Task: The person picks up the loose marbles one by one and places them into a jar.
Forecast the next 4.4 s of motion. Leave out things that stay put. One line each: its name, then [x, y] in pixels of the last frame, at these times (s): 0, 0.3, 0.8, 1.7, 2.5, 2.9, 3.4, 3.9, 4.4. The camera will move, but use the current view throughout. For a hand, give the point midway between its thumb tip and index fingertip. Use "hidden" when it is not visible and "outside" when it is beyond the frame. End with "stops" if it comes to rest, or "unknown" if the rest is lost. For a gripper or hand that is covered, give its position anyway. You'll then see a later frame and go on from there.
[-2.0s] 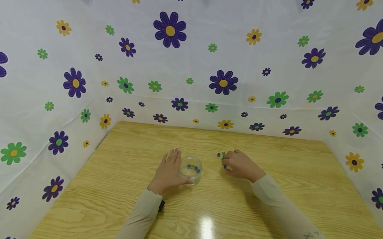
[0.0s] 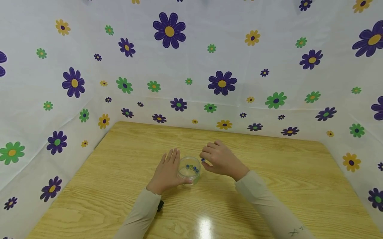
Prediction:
blue glass marble: [203, 160] [199, 161] [195, 164] [184, 168] stops
right hand: [195, 157] [192, 158] [188, 161] [189, 162] [203, 157] [210, 157] [213, 157] stops

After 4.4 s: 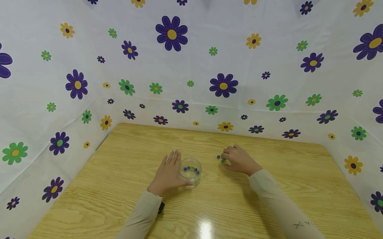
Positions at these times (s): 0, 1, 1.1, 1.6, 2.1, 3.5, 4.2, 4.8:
green glass marble: [223, 161] [223, 161] [224, 162] [225, 162] [227, 165] [227, 169] [224, 171] [221, 171]
right hand: [215, 159] [216, 160] [216, 161] [217, 161] [218, 165] [219, 166] [215, 168] [212, 168]

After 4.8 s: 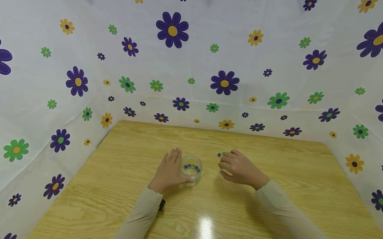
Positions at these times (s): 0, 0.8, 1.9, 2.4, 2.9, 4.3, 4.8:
green glass marble: [221, 169] [209, 166] hidden hidden hidden [183, 170] [183, 170]
right hand: [212, 166] [202, 162] [192, 165] [199, 162] [209, 158] [217, 155] [217, 155]

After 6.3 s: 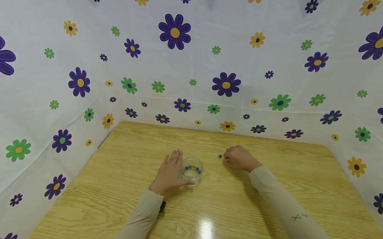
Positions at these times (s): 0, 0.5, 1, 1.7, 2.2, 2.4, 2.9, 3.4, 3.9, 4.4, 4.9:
blue glass marble: [228, 159] [231, 162] [236, 164] [236, 166] [232, 168] [230, 169] [224, 169] [214, 167] [203, 167] [198, 169] [197, 172]
right hand: [219, 158] [223, 161] [226, 163] [226, 164] [221, 166] [219, 166] [215, 165] [207, 162] [197, 162] [191, 165] [191, 165]

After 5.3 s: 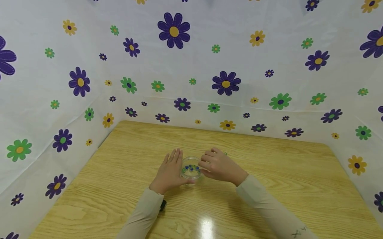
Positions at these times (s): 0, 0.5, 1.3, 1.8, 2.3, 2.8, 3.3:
right hand: [194, 165] [203, 160] [217, 154] stops

